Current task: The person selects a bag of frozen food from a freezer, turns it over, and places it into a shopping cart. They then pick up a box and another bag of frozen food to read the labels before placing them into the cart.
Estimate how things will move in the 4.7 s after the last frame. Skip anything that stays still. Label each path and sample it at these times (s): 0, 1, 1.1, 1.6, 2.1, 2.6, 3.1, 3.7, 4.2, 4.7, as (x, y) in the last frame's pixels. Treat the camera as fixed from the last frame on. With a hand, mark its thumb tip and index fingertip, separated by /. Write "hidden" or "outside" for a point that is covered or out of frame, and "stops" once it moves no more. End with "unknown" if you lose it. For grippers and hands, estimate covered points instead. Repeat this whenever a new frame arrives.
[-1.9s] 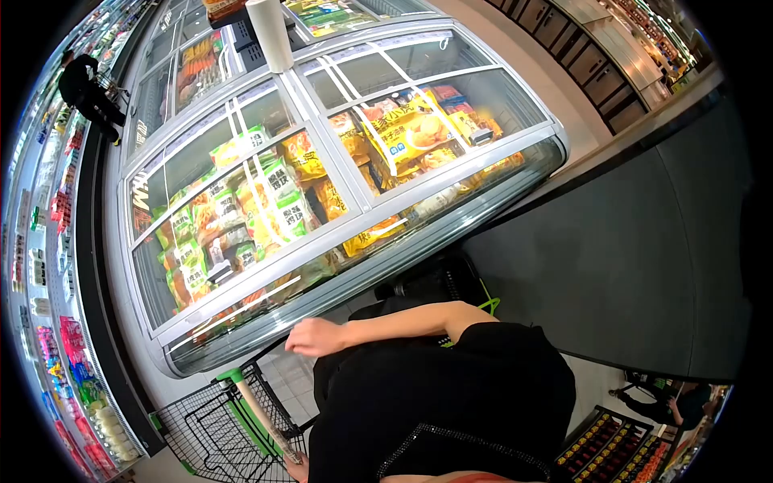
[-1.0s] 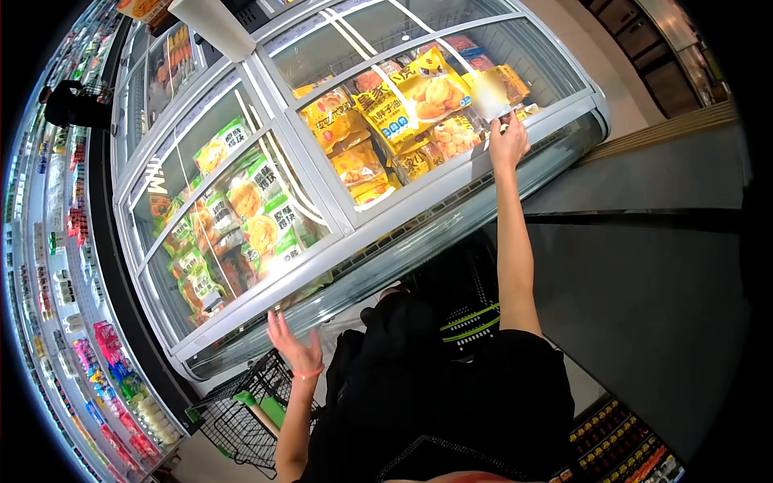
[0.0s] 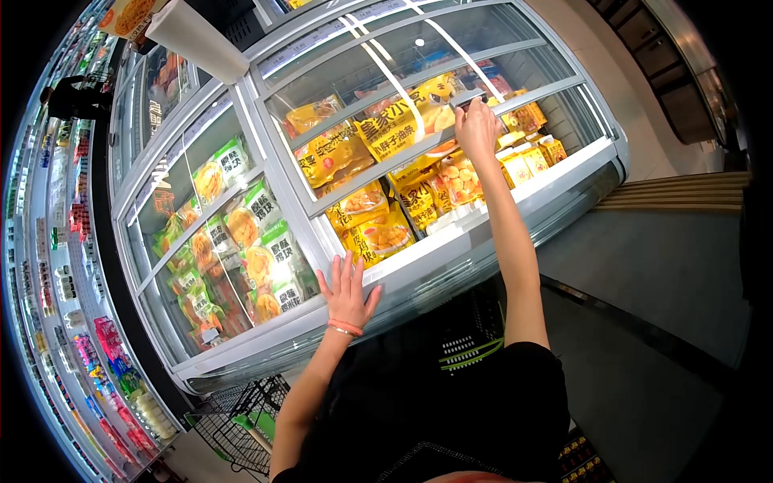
sliding glass freezer lid: (417, 111) (371, 60) stops
large yellow bag of fried dough sticks: (411, 123) (411, 123) (411, 123) (420, 135) (423, 134) (410, 154) (297, 435) (221, 464) (222, 456) (227, 451)
left hand: (377, 287)/(358, 260) (376, 285)/(359, 260) (376, 284)/(359, 259) (375, 286)/(360, 265) (372, 290)/(358, 268) (366, 305)/(353, 288) (313, 345)/(301, 334) (245, 439)/(254, 436) outside/(232, 482) outside
right hand: (459, 110)/(478, 99) (488, 84)/(489, 86) (474, 99)/(479, 99) (459, 92)/(465, 90) (468, 100)/(473, 98) (454, 125)/(462, 121) (343, 400)/(366, 369) outside (180, 468)/(183, 455) (200, 440)/(202, 430)

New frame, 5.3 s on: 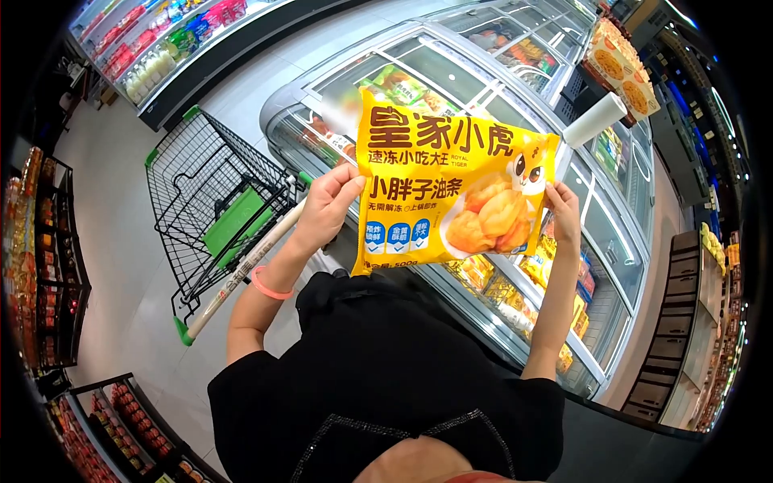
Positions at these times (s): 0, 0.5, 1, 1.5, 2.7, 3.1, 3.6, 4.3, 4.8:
large yellow bag of fried dough sticks: (454, 187) (438, 184) (347, 198) (323, 199) (436, 179) (435, 185) (430, 191) (449, 200) (466, 226)
left hand: (363, 179)/(366, 191) (338, 205)/(337, 210) (271, 249)/(270, 253) (253, 249)/(254, 252) (353, 186)/(352, 193) (359, 182)/(356, 188) (375, 175)/(368, 172) (505, 239)/(495, 229) (496, 265)/(491, 261)
right hand: (547, 184)/(540, 185) (528, 166)/(520, 165) (407, 147)/(403, 150) (370, 151)/(368, 155) (506, 169)/(502, 168) (501, 171)/(496, 170) (498, 179)/(493, 180) (505, 205)/(503, 208) (500, 248)/(498, 248)

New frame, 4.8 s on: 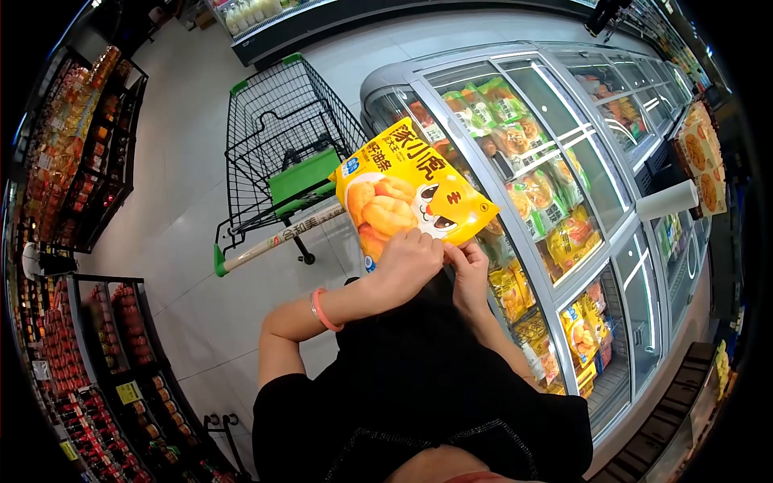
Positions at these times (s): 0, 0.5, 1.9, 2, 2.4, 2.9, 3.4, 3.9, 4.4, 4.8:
large yellow bag of fried dough sticks: (405, 196) (397, 215) (283, 71) (274, 66) (269, 77) (266, 154) (257, 157) (242, 157) (253, 144) (235, 148)
left hand: (437, 265)/(427, 254) (407, 273)/(402, 270) (216, 10)/(205, 18) (201, 1)/(187, 14) (150, 61)/(153, 71) (196, 166)/(203, 171) (189, 179)/(196, 185) (171, 167)/(179, 175) (174, 151)/(178, 160) (156, 154)/(159, 163)
right hand: (450, 244)/(449, 244) (425, 262)/(423, 257) (375, 154)/(370, 140) (376, 146)/(370, 135) (417, 127)/(408, 120) (354, 105)/(354, 103) (365, 102)/(361, 101) (389, 114)/(385, 113) (393, 133)/(392, 128) (361, 124)/(360, 125)

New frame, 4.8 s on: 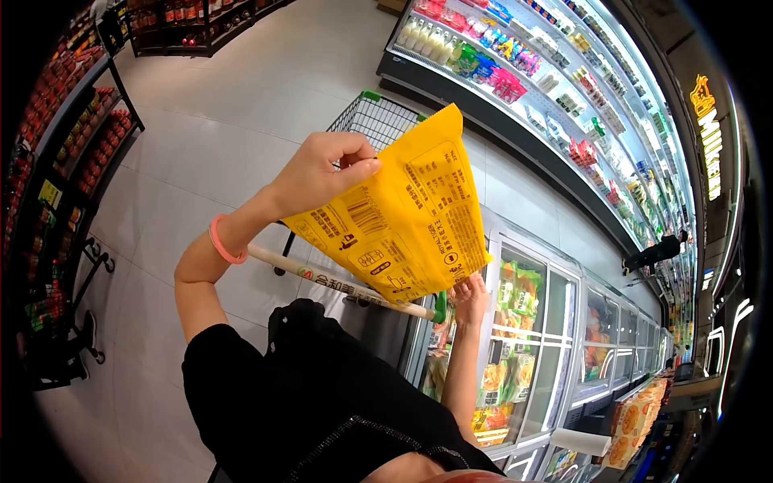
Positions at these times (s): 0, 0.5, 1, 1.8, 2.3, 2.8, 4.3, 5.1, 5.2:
large yellow bag of fried dough sticks: (399, 211) (393, 275) (406, 294) (396, 309) (388, 304) (392, 290) (364, 196) (384, 185) (384, 185)
left hand: (375, 164)/(361, 170) (465, 272)/(451, 264) (473, 304)/(462, 298) (425, 255)/(422, 251) (340, 234)/(333, 239) (351, 216)/(348, 225) (312, 160)/(312, 164) (419, 158)/(423, 158) (443, 193)/(448, 194)
right hand: (472, 274)/(470, 272) (474, 285)/(457, 280) (474, 303)/(461, 298) (465, 315)/(458, 312) (464, 314)/(458, 310) (464, 316)/(458, 313) (423, 213)/(420, 216) (460, 345)/(457, 343) (449, 382)/(447, 379)

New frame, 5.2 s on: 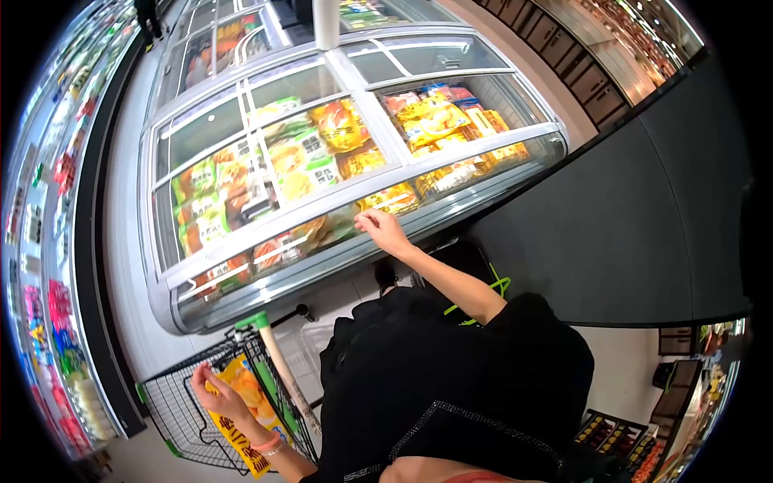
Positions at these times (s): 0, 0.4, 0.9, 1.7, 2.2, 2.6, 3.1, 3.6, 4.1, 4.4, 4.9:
small yellow bag of pan-fried buns: (442, 145) (442, 145) (442, 145) (442, 145) (442, 145) (442, 145) (450, 150) (448, 155) (450, 137) (452, 97) (343, 150)
left hand: (207, 372)/(204, 367) (353, 206)/(354, 196) (401, 179)/(397, 154) (398, 176)/(389, 159) (397, 178)/(384, 165) (397, 178)/(385, 168) (397, 181)/(385, 171) (395, 180)/(386, 169) (398, 177)/(393, 160) (398, 174)/(389, 154) (313, 193)/(290, 186)
right hand: (361, 219)/(358, 220) (457, 169)/(453, 169) (462, 148)/(462, 145) (441, 135)/(441, 141) (468, 156)/(473, 166) (475, 152)/(481, 164) (478, 162)/(476, 168) (473, 168)/(472, 171) (465, 116)/(464, 119) (464, 87)/(461, 89) (365, 103)/(365, 108)

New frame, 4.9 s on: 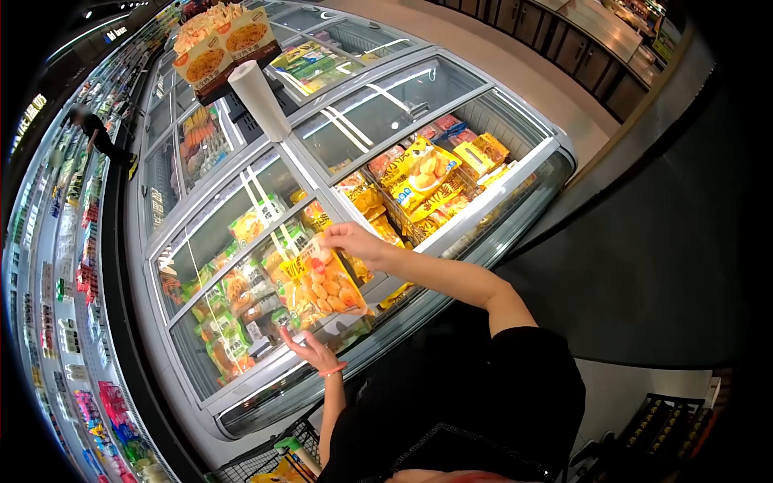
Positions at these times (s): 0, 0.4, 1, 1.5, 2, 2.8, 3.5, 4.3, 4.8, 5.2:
small yellow bag of pan-fried buns: (321, 285) (345, 276) (347, 276) (346, 276) (346, 276) (346, 275) (345, 275) (345, 295) (346, 306) (347, 304)
left hand: (306, 333)/(285, 329) (308, 347)/(291, 342) (310, 315)/(308, 312) (305, 300)/(303, 300) (306, 299)/(304, 301) (307, 299)/(305, 301) (305, 295)/(304, 298) (309, 323)/(308, 327) (315, 340)/(314, 342) (314, 338)/(314, 341)
right hand: (322, 241)/(324, 246) (362, 231)/(366, 235) (394, 265)/(393, 261) (391, 265)/(392, 262) (387, 265)/(392, 264) (387, 265)/(391, 264) (384, 265)/(389, 262) (382, 277)/(386, 276) (383, 283)/(386, 282) (383, 283)/(386, 281)

